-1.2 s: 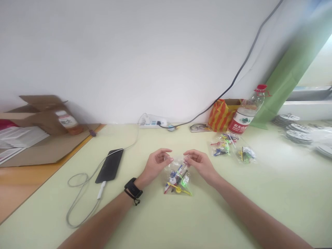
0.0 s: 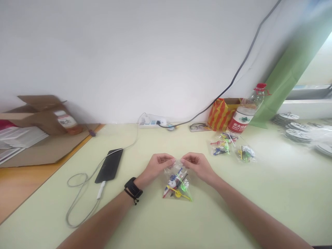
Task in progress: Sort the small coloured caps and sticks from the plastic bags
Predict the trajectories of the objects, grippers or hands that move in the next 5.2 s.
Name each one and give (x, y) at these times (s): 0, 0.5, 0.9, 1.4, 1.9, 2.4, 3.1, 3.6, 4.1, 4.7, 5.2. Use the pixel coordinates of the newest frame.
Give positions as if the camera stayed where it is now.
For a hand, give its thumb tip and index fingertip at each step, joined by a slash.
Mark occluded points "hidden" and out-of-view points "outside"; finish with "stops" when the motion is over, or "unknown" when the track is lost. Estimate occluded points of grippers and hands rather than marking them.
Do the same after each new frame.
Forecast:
clear bag full of coloured caps and sticks: (177, 183) (177, 181) (177, 176) (176, 173) (175, 173) (175, 174) (175, 181) (174, 178) (176, 174) (176, 172) (175, 177)
left hand: (175, 160)/(176, 161) (176, 161)/(175, 162) (172, 158)/(172, 158) (169, 156)/(171, 154) (171, 157)/(170, 156) (171, 159)/(171, 155) (175, 162)/(174, 164) (173, 161)/(172, 161) (172, 161)/(173, 157) (170, 159)/(171, 157) (174, 162)/(174, 165)
right hand: (181, 161)/(181, 163) (182, 159)/(183, 162) (183, 160)/(183, 161) (187, 157)/(183, 156) (185, 156)/(183, 156) (186, 157)/(183, 157) (180, 162)/(181, 166) (184, 161)/(182, 160) (185, 159)/(183, 157) (186, 159)/(185, 159) (184, 161)/(181, 156)

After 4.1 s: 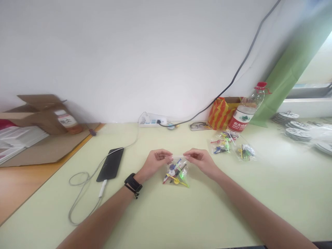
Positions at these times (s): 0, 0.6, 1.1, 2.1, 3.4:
clear bag full of coloured caps and sticks: (176, 172) (177, 170) (176, 175) (177, 181) (192, 148)
left hand: (173, 159)/(173, 155) (171, 158)/(172, 156) (174, 161)/(175, 163) (176, 165)/(172, 168) (168, 149)/(170, 156)
right hand: (186, 158)/(183, 155) (187, 157)/(185, 158) (185, 160)/(182, 155) (185, 166)/(189, 170) (191, 158)/(187, 160)

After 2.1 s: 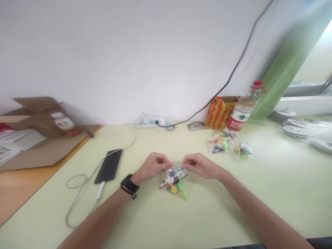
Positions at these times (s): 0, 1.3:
clear bag full of coloured caps and sticks: (175, 181) (189, 148)
left hand: (174, 165)/(170, 168) (166, 150)/(168, 157)
right hand: (183, 166)/(186, 170) (189, 158)/(184, 160)

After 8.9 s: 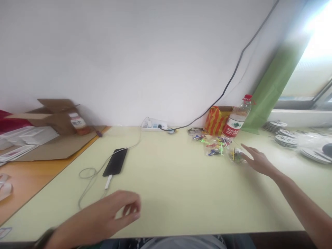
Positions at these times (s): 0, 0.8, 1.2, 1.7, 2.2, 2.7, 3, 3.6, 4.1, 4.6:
small clear plastic bag: (236, 155) (183, 164) (177, 166) (179, 150) (180, 138) (194, 132) stops
blue cap: hidden hidden hidden (175, 146) (171, 158) (167, 152) (157, 143) (159, 144) stops
blue stick: hidden hidden hidden (174, 138) (169, 151) (167, 147) (160, 140) (157, 140) (161, 140) (164, 139)
red stick with cap: hidden hidden hidden (180, 149) (182, 170) stops
right hand: (242, 153)/(241, 148) (188, 168)/(186, 151) (182, 161)/(176, 153) (179, 143)/(171, 135) (188, 127)/(189, 126) (193, 133)/(194, 129) (179, 144)/(178, 144) (165, 151)/(161, 147) (162, 147)/(161, 145) (164, 148)/(163, 148)

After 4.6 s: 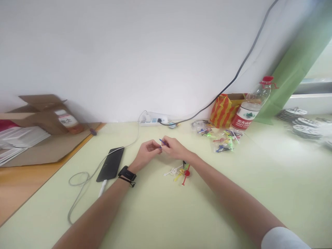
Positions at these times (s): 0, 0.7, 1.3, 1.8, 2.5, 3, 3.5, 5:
blue stick: (162, 142) (166, 148) (170, 155) stops
white cap: (173, 171) (171, 159) (166, 148) (166, 150) (166, 153) (165, 148) stops
white stick: (169, 173) (166, 159) (167, 148) (166, 147) (171, 146) stops
black cap: (184, 163) (184, 163) (184, 163) (184, 163) (184, 163) (183, 159) (167, 143) (160, 153)
black stick: (184, 165) (184, 165) (184, 165) (184, 165) (184, 165) (183, 161) (166, 140) (171, 141)
left hand: (162, 150)/(160, 149) (158, 145)/(158, 140) (167, 152)/(169, 147) (167, 153)/(167, 151) (166, 154)/(167, 153) (163, 152)/(167, 147) (165, 149)/(165, 142) (164, 155)/(161, 156)
right hand: (164, 147)/(164, 147) (171, 163)/(173, 160) (164, 150)/(167, 147) (166, 149)/(165, 149) (174, 147)/(171, 143) (186, 163)/(185, 162) (167, 146)/(169, 144) (174, 146)/(172, 144)

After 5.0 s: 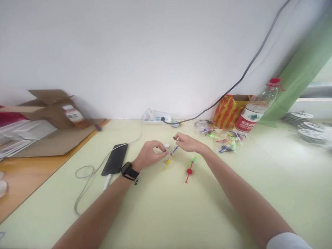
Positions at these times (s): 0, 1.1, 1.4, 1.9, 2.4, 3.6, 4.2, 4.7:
yellow cap: (168, 162) (166, 151) (166, 142) (167, 145) (166, 151) (166, 151) hidden hidden
yellow stick: (166, 166) (163, 151) (167, 140) (170, 140) hidden (171, 145) hidden hidden
green stick with cap: (195, 160) (195, 160) (195, 160) (195, 160) (195, 160) (193, 159) (164, 147) (163, 149)
left hand: (167, 152)/(164, 153) (163, 146)/(166, 142) (168, 145)/(168, 138) (168, 147)/(170, 145) (167, 153)/(168, 151) (165, 146)/(168, 141) (167, 154)/(164, 142) (163, 153)/(164, 149)
right hand: (177, 144)/(175, 142) (167, 155)/(167, 154) (166, 138)/(169, 141) (168, 146)/(169, 143) (176, 145)/(174, 139) (199, 162)/(195, 160) (164, 148)/(167, 146) (164, 152)/(164, 148)

